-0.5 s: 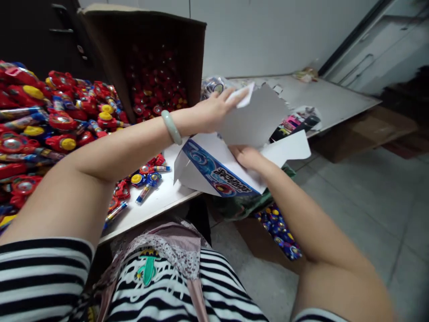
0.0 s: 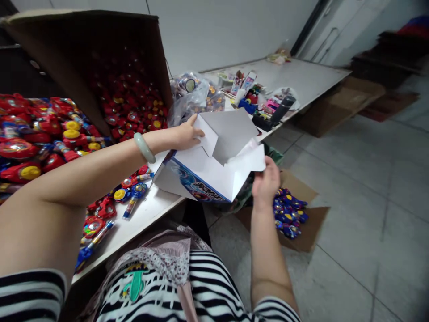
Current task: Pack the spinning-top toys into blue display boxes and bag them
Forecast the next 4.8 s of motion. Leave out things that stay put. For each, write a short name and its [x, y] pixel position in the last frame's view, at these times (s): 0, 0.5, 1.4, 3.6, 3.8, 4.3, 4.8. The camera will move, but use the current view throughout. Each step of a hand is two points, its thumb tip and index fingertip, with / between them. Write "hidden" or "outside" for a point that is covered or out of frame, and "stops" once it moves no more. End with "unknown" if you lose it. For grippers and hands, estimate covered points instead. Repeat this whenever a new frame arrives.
blue cardboard display box: [214, 161] [208, 162] [199, 159] [186, 147] [178, 145] [175, 148] [180, 161]
left hand: [200, 141]/[202, 135] [196, 142]/[202, 137] [189, 187]/[180, 179] [142, 159]/[148, 168] [137, 159]/[148, 159] [149, 162]/[154, 161] [161, 171]/[165, 163]
right hand: [275, 165]/[268, 156] [274, 142]/[264, 135] [204, 152]/[212, 128] [187, 168]/[183, 163] [197, 155]/[193, 152] [185, 137]/[188, 129] [185, 153]/[189, 152]

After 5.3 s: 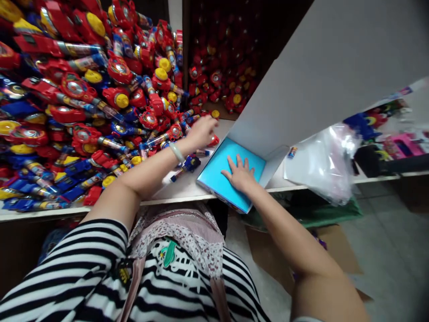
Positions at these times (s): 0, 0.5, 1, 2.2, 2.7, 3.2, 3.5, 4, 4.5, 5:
blue cardboard display box: [241, 161] [242, 146] stops
red spinning-top toy: hidden [211, 135] [235, 118] [236, 124] stops
red spinning-top toy: hidden hidden [208, 94] [230, 105] [256, 134] [243, 139] [245, 136] [242, 141] [229, 133] [229, 133]
red spinning-top toy: hidden hidden [199, 99] [209, 103] [210, 116] [214, 128] [221, 131] [214, 132] [218, 110] [232, 142]
left hand: [210, 136]/[214, 134] [190, 129]/[196, 128] [200, 109]/[199, 105] [217, 123]/[216, 122] [220, 135]/[215, 134] [220, 144]/[213, 136] [223, 150]/[218, 137] [217, 148]/[214, 138] [217, 133]/[215, 128] [216, 154]/[213, 153]
right hand: [224, 166]/[230, 154] [213, 135]/[211, 129] [230, 118]/[229, 112] [235, 121]/[238, 117] [244, 137]/[261, 117] [239, 142]/[249, 127] [240, 141]/[249, 126] [233, 144]/[245, 131] [229, 141]/[249, 115] [223, 149]/[243, 131]

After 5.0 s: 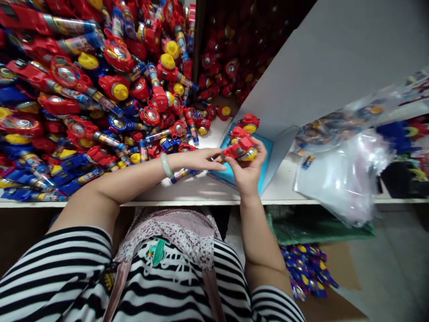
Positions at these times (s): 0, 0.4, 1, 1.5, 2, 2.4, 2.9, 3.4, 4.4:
red spinning-top toy: [241, 149] [252, 155] [239, 152] [235, 153] stops
red spinning-top toy: [188, 148] [188, 148] [194, 142] [194, 148] [253, 177] [242, 176] [230, 172] stops
blue spinning-top toy: [191, 168] [191, 168] [191, 168] [191, 168] [191, 168] [194, 164] [203, 152] [309, 144] [259, 134]
left hand: [221, 162]/[218, 159] [180, 152]/[184, 145] [190, 141]/[188, 135] [193, 134]/[194, 135] [197, 172]/[197, 167] [183, 174]/[187, 167] [192, 160]/[191, 164] [179, 148]/[173, 136] unknown
right hand: [230, 157]/[256, 137] [235, 156]/[261, 150] [229, 156]/[249, 150] [215, 170]/[230, 150] [230, 180]/[263, 166] [228, 178]/[253, 167] [224, 181]/[242, 160] [286, 146]/[327, 136] [259, 143]/[266, 124]

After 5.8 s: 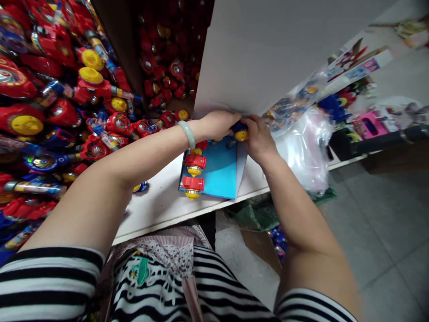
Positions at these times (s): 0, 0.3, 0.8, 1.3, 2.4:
blue spinning-top toy: [140, 187] [140, 187] [140, 187] [139, 184] [187, 216]
blue spinning-top toy: hidden hidden [96, 227] [96, 227] [151, 211]
left hand: [229, 132]/[236, 121] [228, 135]/[235, 130] [126, 120]/[130, 116] [102, 209]/[101, 203] [157, 225]/[161, 215]
right hand: [241, 137]/[237, 120] [241, 143]/[236, 130] [217, 168]/[221, 146] [137, 192]/[134, 177] [194, 211]/[187, 198]

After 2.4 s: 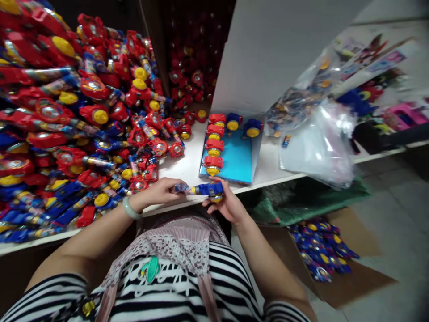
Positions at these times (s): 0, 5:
blue spinning-top toy: [210, 191] [233, 139]
left hand: [186, 196]/[188, 191] [108, 196]/[112, 194]

